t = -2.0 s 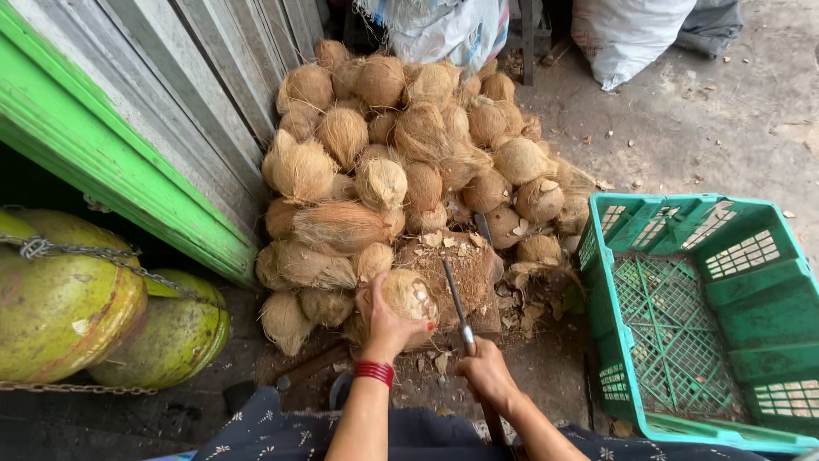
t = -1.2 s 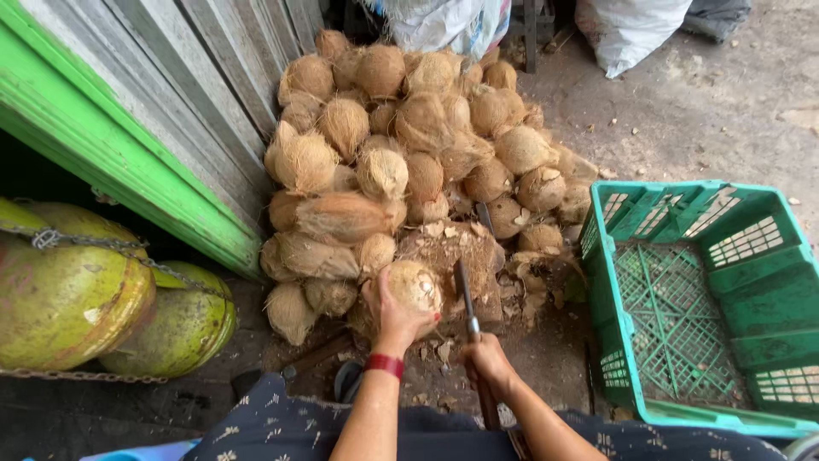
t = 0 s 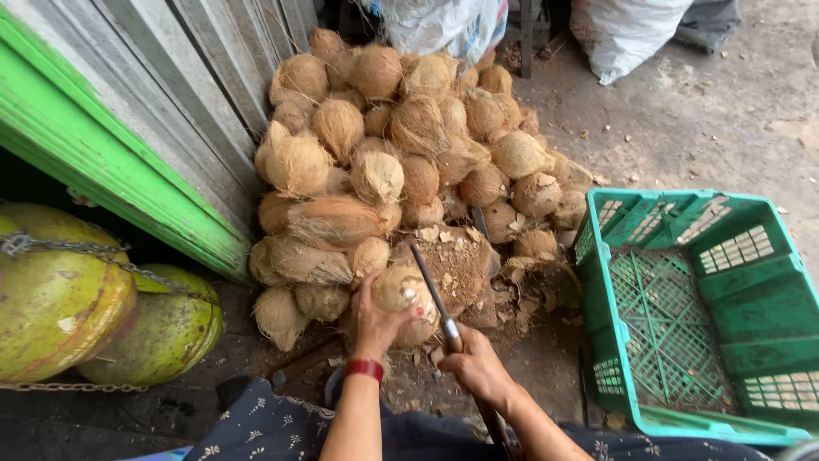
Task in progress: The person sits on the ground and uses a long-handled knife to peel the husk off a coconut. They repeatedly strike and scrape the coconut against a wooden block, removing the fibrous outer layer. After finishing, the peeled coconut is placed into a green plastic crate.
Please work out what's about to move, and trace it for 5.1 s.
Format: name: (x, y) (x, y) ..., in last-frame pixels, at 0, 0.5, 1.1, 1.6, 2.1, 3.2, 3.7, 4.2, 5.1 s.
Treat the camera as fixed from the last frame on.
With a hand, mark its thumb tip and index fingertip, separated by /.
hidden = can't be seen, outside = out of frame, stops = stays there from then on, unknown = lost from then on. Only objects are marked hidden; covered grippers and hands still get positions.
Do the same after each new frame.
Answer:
left hand: (423, 309)/(380, 267) (439, 312)/(400, 263) (425, 315)/(387, 265) (412, 309)/(376, 263) (402, 306)/(375, 257) (404, 309)/(371, 264) (402, 314)/(374, 266) (398, 312)/(372, 264) (416, 303)/(383, 262)

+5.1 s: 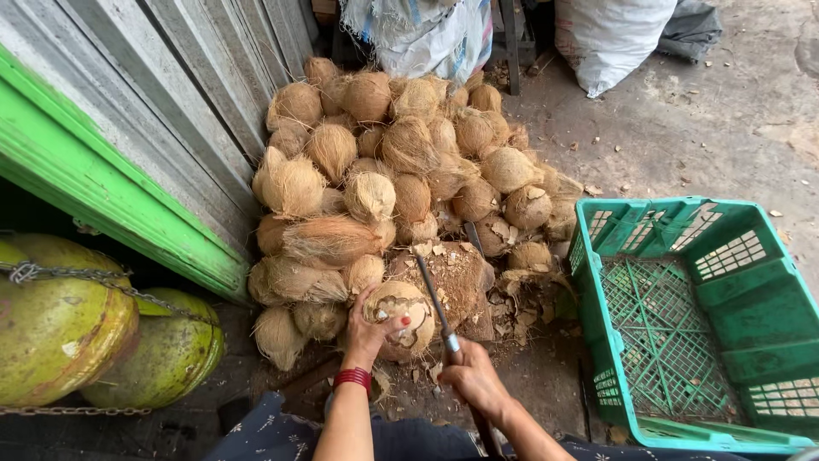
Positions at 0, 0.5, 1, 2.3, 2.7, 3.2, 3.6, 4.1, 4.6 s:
long-handled knife: (450, 343) (469, 322) (447, 352) (446, 351) (450, 360) (446, 347) (445, 350) (457, 363) (457, 342)
left hand: (411, 318)/(378, 278) (417, 315)/(382, 274) (389, 319)/(362, 288) (386, 311)/(366, 291) (396, 292)/(382, 276) (372, 303)/(370, 290) (390, 280)/(396, 284) stops
right hand: (446, 376)/(452, 365) (462, 357)/(466, 352) (439, 383)/(448, 376) (444, 384)/(449, 374) (451, 384)/(449, 375) (443, 383)/(448, 372) (446, 372)/(456, 369) (456, 378)/(459, 370) (462, 371)/(459, 358)

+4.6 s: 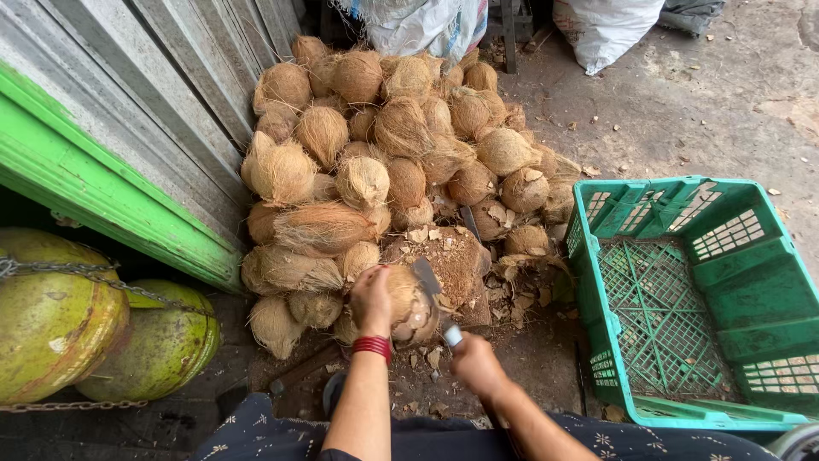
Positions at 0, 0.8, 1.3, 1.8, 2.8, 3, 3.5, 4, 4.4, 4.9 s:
partly shelled coconut: (401, 305) (400, 308) (396, 314) (393, 320) (380, 310) (381, 311) (389, 308) (390, 307) (388, 300) (382, 320)
long-handled knife: (452, 336) (443, 346) (463, 332) (444, 347) (449, 338) (438, 338) (442, 325) (445, 335) (451, 320) (441, 348)
left hand: (384, 273)/(385, 277) (384, 270)/(386, 271) (375, 274)/(381, 275) (380, 288)/(376, 285) (374, 286)/(351, 277) (380, 284)/(362, 276) (382, 288)/(368, 279) (391, 267)/(384, 270) (381, 270)/(383, 278) (381, 300)/(333, 316)
right hand: (457, 364)/(453, 351) (444, 364)/(447, 359) (452, 365)/(458, 362) (443, 367)/(443, 360) (438, 369)/(444, 360) (427, 361)/(433, 350) (439, 362)/(445, 359) (437, 362)/(451, 354) (444, 355)/(453, 348) (439, 380)/(444, 370)

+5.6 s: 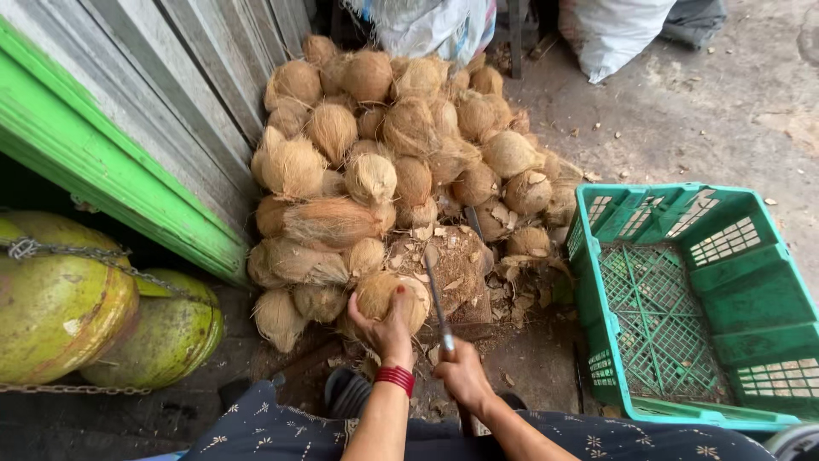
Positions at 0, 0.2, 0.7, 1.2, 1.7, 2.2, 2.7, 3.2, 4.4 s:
partly shelled coconut: (390, 305) (383, 316) (411, 302) (407, 302) (408, 310) (410, 305) (420, 306) (408, 313) (403, 304)
long-handled knife: (447, 342) (442, 341) (459, 321) (464, 332) (463, 342) (455, 340) (471, 334) (465, 345) (470, 335)
left hand: (400, 290)/(354, 290) (377, 302)/(355, 309) (441, 332)/(412, 282) (433, 324)/(394, 286) (434, 328)/(402, 284) (429, 313)/(388, 285) (456, 339)/(422, 279) (430, 337)/(407, 277) (422, 340)/(403, 282)
right hand: (436, 365)/(445, 357) (434, 373)/(442, 369) (448, 351)/(453, 341) (452, 351)/(461, 347) (445, 352)/(456, 349) (442, 375)/(447, 371) (464, 348)/(464, 342) (451, 350)/(455, 340) (460, 364)/(460, 363)

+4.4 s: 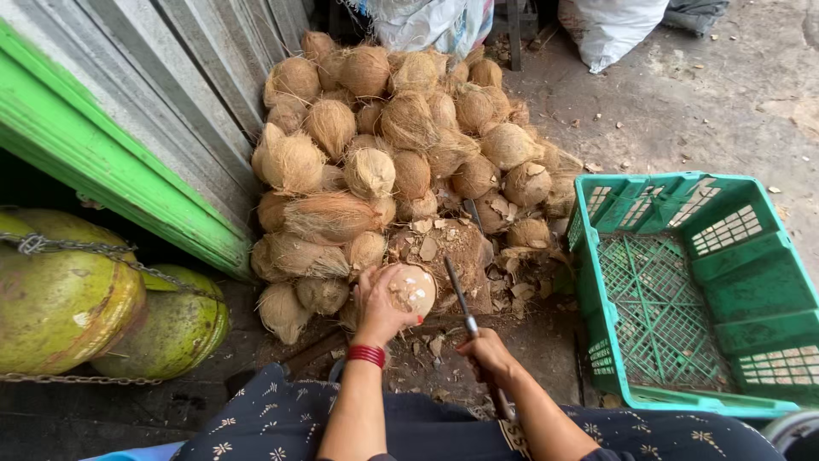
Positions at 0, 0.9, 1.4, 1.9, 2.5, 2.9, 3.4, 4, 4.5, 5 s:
long-handled knife: (470, 324) (451, 327) (442, 321) (446, 318) (457, 320) (461, 321) (478, 310) (466, 328) (465, 324) (442, 334)
left hand: (421, 329)/(402, 273) (420, 320)/(388, 262) (423, 312)/(378, 279) (428, 314)/(392, 268) (422, 315)/(380, 277) (425, 328)/(396, 275) (432, 324)/(403, 274) (425, 325)/(394, 271) (422, 312)/(387, 258) (421, 307)/(392, 259)
right hand: (460, 352)/(460, 352) (440, 341)/(448, 334) (432, 344)/(435, 339) (443, 349)/(451, 342) (450, 349)/(459, 344) (454, 354)/(462, 347) (465, 337)/(470, 337) (457, 358)/(463, 354) (457, 355)/(461, 348) (447, 340)/(449, 340)

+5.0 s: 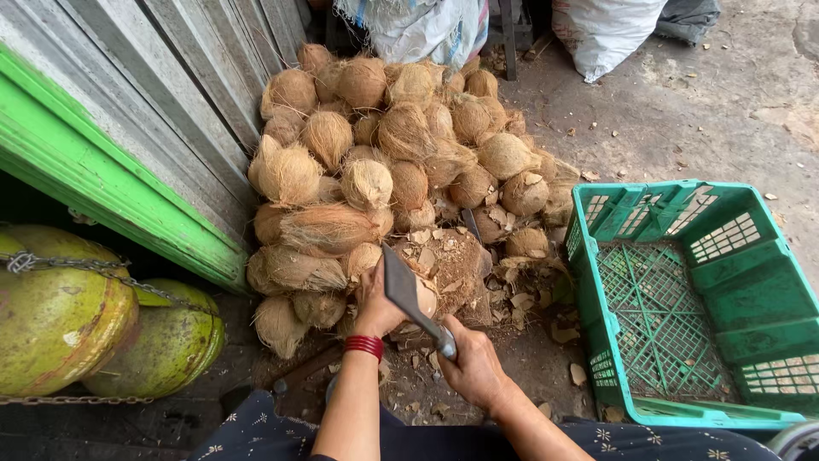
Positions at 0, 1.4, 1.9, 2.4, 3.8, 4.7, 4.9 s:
long-handled knife: (443, 339) (463, 321) (456, 324) (462, 328) (458, 310) (446, 333) (441, 326)
left hand: (422, 313)/(392, 264) (414, 319)/(390, 259) (423, 325)/(399, 258) (424, 315)/(388, 256) (417, 302)/(358, 279) (420, 316)/(362, 283) (410, 308)/(367, 287)
right hand: (447, 345)/(450, 346) (452, 351)/(459, 349) (448, 355)/(450, 351) (447, 362)/(452, 355) (442, 341)/(454, 336) (436, 362)/(444, 357) (433, 356)/(439, 348)

